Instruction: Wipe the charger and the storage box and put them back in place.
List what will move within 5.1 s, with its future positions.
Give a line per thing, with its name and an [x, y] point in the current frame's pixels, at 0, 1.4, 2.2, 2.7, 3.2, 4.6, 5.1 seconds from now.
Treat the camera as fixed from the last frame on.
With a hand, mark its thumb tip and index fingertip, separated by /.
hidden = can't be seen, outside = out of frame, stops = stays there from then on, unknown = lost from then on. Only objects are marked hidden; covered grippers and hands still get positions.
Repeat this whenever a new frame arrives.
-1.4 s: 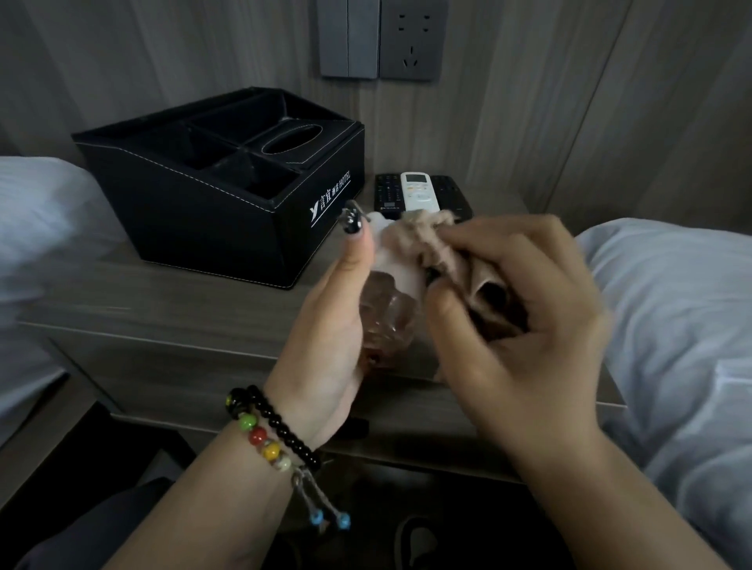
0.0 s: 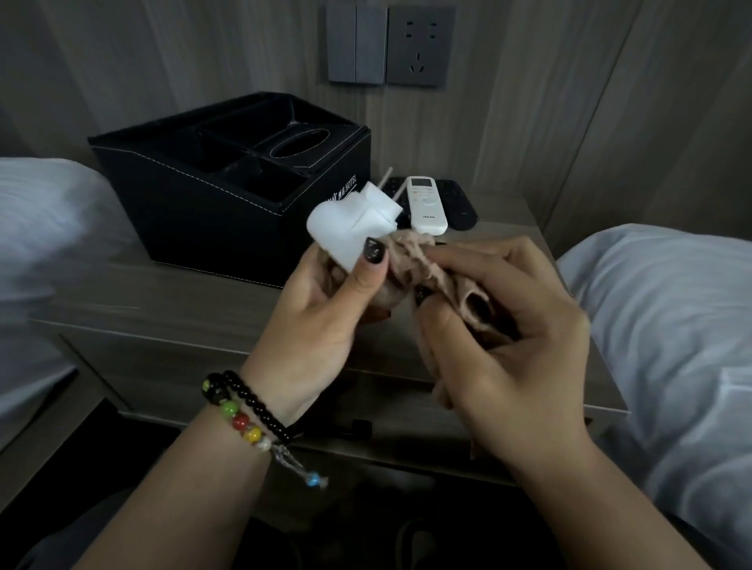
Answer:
white plug-in device with clear bottle: [358, 239] [369, 256] [364, 277] [364, 265] [363, 233] [498, 136] [495, 153]
beige cloth: [444, 288] [454, 323] [451, 314] [449, 288] [440, 291] [557, 315] [550, 311]
left hand: [392, 258]/[386, 231] [416, 296]/[359, 198] [341, 308]/[371, 238] [409, 305]/[376, 220] [363, 253]/[394, 233] [511, 147]/[485, 125] unknown
right hand: [433, 293]/[422, 256] [446, 271]/[434, 257] [438, 296]/[422, 267] [440, 291]/[438, 250] [431, 301]/[430, 264] [575, 250]/[578, 246] unknown

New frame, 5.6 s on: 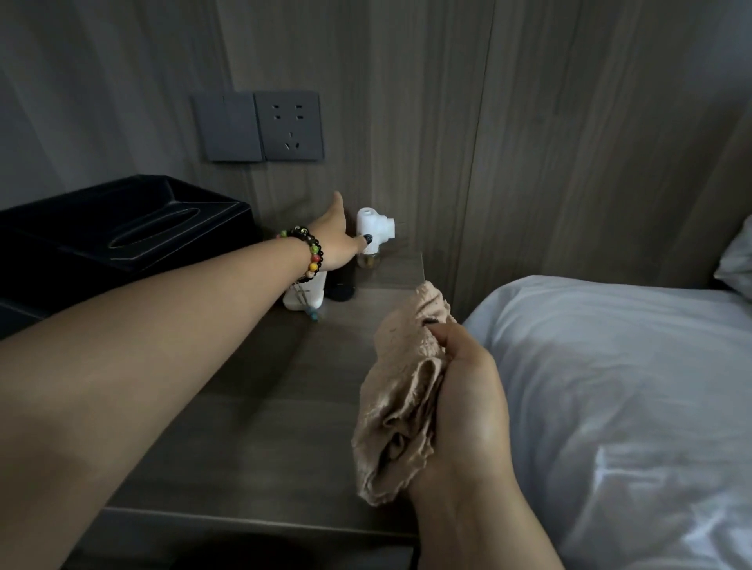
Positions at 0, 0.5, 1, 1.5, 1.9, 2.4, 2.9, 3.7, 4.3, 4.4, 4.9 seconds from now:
white plug-in device with clear bottle: [374, 234] [355, 223] stops
beige cloth: [399, 394] [314, 412] [280, 449] [258, 469] [183, 404] outside hidden hidden hidden hidden outside
black leather storage box: [123, 241] [123, 241] [116, 281] [98, 363] [198, 368] [243, 322] [335, 279] [358, 315] [280, 281] [249, 326] [257, 331]
left hand: [367, 237]/[332, 186] [154, 293]/[150, 215] [23, 329]/[10, 356] outside unknown
right hand: [425, 328]/[410, 319] [314, 335]/[296, 331] [276, 368]/[249, 366] [257, 386]/[225, 384] [192, 370]/[119, 363] outside unknown

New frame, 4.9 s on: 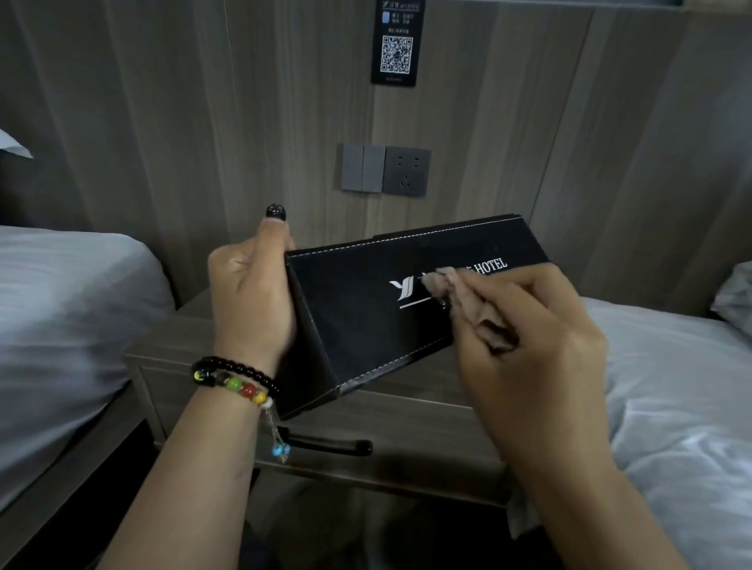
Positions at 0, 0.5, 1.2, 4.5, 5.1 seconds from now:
beige cloth: [468, 301] [494, 276] [500, 257] hidden hidden
black leather storage box: [405, 306] [411, 313] [409, 328] hidden hidden
left hand: [283, 214]/[288, 291] [288, 220]/[300, 295] [297, 227]/[304, 309] unknown
right hand: [457, 282]/[457, 269] [484, 264]/[484, 248] [497, 243]/[497, 229] unknown

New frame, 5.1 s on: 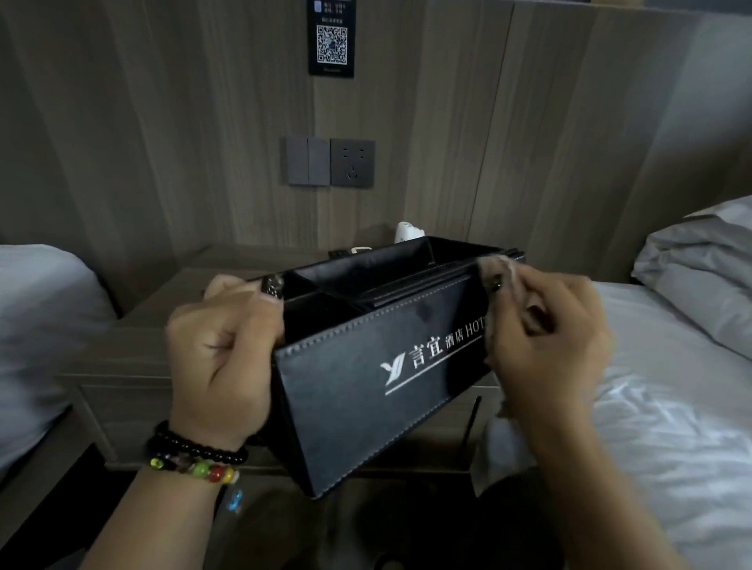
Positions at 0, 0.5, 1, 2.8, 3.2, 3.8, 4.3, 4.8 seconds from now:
beige cloth: hidden [521, 336] [495, 334] [428, 412] [505, 306] [388, 340] [355, 367] [357, 379]

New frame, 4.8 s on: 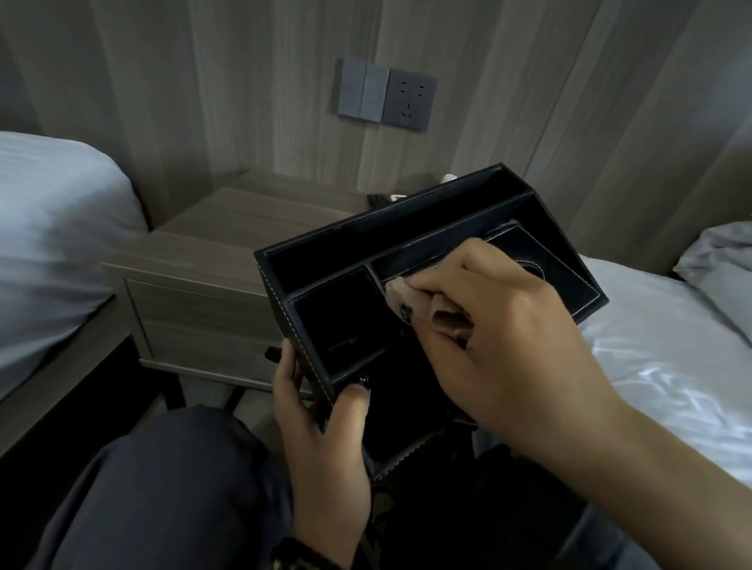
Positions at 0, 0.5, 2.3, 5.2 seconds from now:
beige cloth: [421, 303] [279, 290] [479, 170] [553, 324]
black leather storage box: [411, 308] [446, 289] [428, 315] [383, 280]
left hand: [362, 377]/[303, 327] [369, 393]/[310, 331] [373, 392]/[311, 328] [292, 218]/[269, 191]
right hand: [408, 288]/[406, 295] [307, 302]/[308, 301] [457, 165]/[454, 165] [548, 277]/[553, 257]

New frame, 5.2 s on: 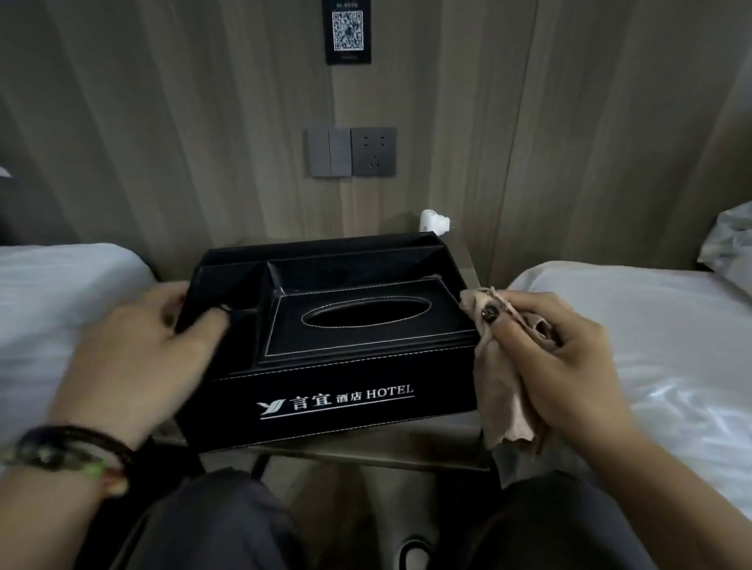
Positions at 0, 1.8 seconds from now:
beige cloth: [501, 367] [466, 145]
black leather storage box: [335, 341] [351, 215]
left hand: [231, 302]/[214, 279] [247, 172]/[283, 201]
right hand: [492, 316]/[484, 298] [426, 38]/[419, 49]

